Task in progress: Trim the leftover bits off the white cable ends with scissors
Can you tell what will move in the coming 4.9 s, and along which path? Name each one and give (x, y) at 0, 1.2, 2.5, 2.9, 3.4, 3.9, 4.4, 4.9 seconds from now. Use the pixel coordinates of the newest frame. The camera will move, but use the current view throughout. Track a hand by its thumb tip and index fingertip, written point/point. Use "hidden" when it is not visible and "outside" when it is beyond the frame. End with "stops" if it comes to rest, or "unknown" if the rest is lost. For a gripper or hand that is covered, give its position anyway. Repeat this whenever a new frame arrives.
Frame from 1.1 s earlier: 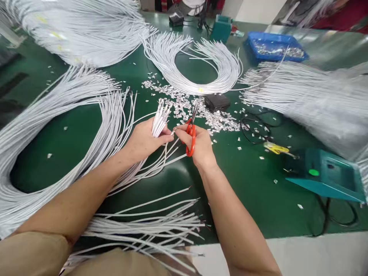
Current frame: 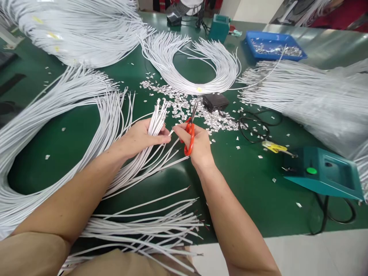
red-handled scissors: (190, 130) (178, 138) (190, 130) (192, 130) (190, 130) (190, 131) (179, 138) (177, 139)
bunch of white cables: (155, 128) (151, 123) (154, 126) (157, 129) (156, 129) (153, 125) stops
left hand: (171, 137)/(165, 131) (170, 132)/(162, 126) (172, 134)/(166, 130) (174, 137)/(170, 136) (172, 137)/(169, 132) (170, 132)/(164, 133) (169, 128)/(160, 125) (170, 133)/(163, 129)
right hand: (174, 127)/(174, 129) (175, 137)/(181, 145) (173, 129)/(173, 129) (179, 125)/(178, 130) (175, 127)/(173, 127) (173, 128)/(171, 128) (173, 136)/(176, 141) (172, 138)/(179, 146)

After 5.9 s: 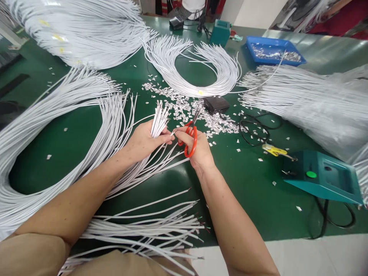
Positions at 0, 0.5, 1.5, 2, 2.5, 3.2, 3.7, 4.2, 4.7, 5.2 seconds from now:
red-handled scissors: (191, 132) (199, 130) (190, 134) (188, 135) (179, 140) (192, 133) (189, 133) (192, 133) (185, 136) (178, 140)
right hand: (175, 131)/(175, 131) (186, 125)/(184, 125) (173, 131)/(174, 132) (174, 133)/(174, 136) (179, 139)/(182, 146) (176, 131)/(175, 132) (175, 132)/(174, 133) (178, 128)/(176, 128) (172, 135)/(174, 139) (175, 140)/(182, 146)

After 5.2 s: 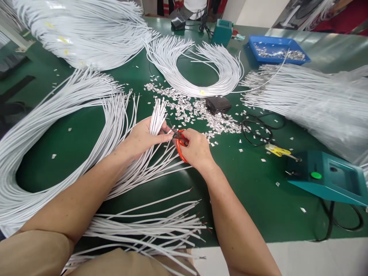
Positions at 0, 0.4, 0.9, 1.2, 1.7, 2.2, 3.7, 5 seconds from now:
red-handled scissors: (179, 140) (180, 140) (180, 140) (192, 138) (191, 134) (191, 133) (180, 140) (192, 133)
right hand: (176, 140)/(184, 146) (177, 139)/(182, 146) (177, 139)/(183, 147) (179, 133)/(181, 137) (176, 132)/(177, 132) (177, 131)/(179, 133) (176, 140)/(185, 147) (176, 131)/(176, 131)

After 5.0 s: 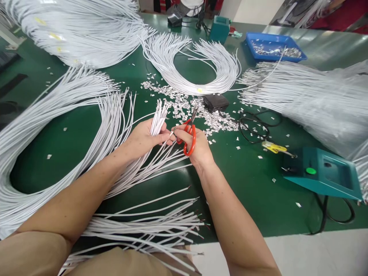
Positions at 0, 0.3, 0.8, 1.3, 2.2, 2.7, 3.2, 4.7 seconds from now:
red-handled scissors: (190, 131) (197, 128) (194, 131) (182, 137) (179, 138) (192, 132) stops
left hand: (173, 135)/(166, 132) (175, 137)/(174, 136) (175, 138)/(170, 135) (171, 134)/(163, 128) (170, 130)/(161, 128) (174, 135)/(167, 132) (176, 138)/(164, 138) (177, 138)/(169, 133)
right hand: (173, 129)/(173, 129) (185, 124)/(185, 126) (176, 127)/(176, 127) (176, 136)/(180, 141) (176, 138)/(182, 145) (174, 129)/(175, 129) stops

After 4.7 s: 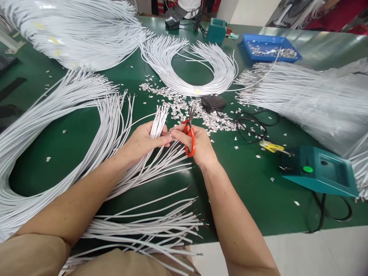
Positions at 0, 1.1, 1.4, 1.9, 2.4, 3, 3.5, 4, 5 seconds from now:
red-handled scissors: (189, 131) (178, 139) (187, 135) (190, 132) (190, 131) (189, 132) (195, 130) (190, 132) (192, 132)
left hand: (175, 138)/(167, 134) (169, 132)/(162, 129) (170, 134)/(163, 130) (173, 137)/(165, 131) (172, 135)/(165, 131) (175, 136)/(164, 137) stops
right hand: (172, 131)/(171, 132) (177, 138)/(181, 145) (176, 132)/(177, 136) (173, 129)/(174, 129) (173, 130)/(173, 128) (173, 131)/(171, 131) (182, 123)/(178, 124) (175, 129)/(174, 130) (174, 131)/(174, 131)

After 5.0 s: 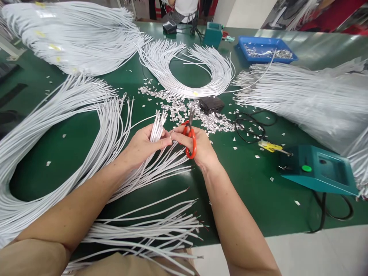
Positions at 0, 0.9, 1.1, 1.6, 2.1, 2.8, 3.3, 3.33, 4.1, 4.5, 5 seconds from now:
red-handled scissors: (190, 133) (176, 140) (176, 140) (188, 133) (193, 131) (192, 133) (187, 135) (186, 137) (176, 141) stops
bunch of white cables: (156, 134) (151, 130) (150, 129) (153, 131) (154, 132) (155, 133) (151, 131) (151, 131) (151, 130) stops
left hand: (173, 140)/(165, 136) (168, 135)/(161, 131) (167, 134)/(161, 130) (169, 138)/(163, 134) (172, 139)/(163, 134) (171, 138)/(166, 136) (170, 137)/(163, 132) (170, 136)/(163, 131) (167, 135)/(162, 131) stops
right hand: (172, 133)/(172, 133) (173, 140)/(177, 145) (174, 140)/(178, 145) (172, 132)/(171, 131) (177, 126)/(176, 131) (178, 127)/(174, 128) (175, 131)/(175, 134) (175, 133)/(177, 137) (172, 140)/(178, 147) (174, 139)/(178, 145) (175, 140)/(179, 146)

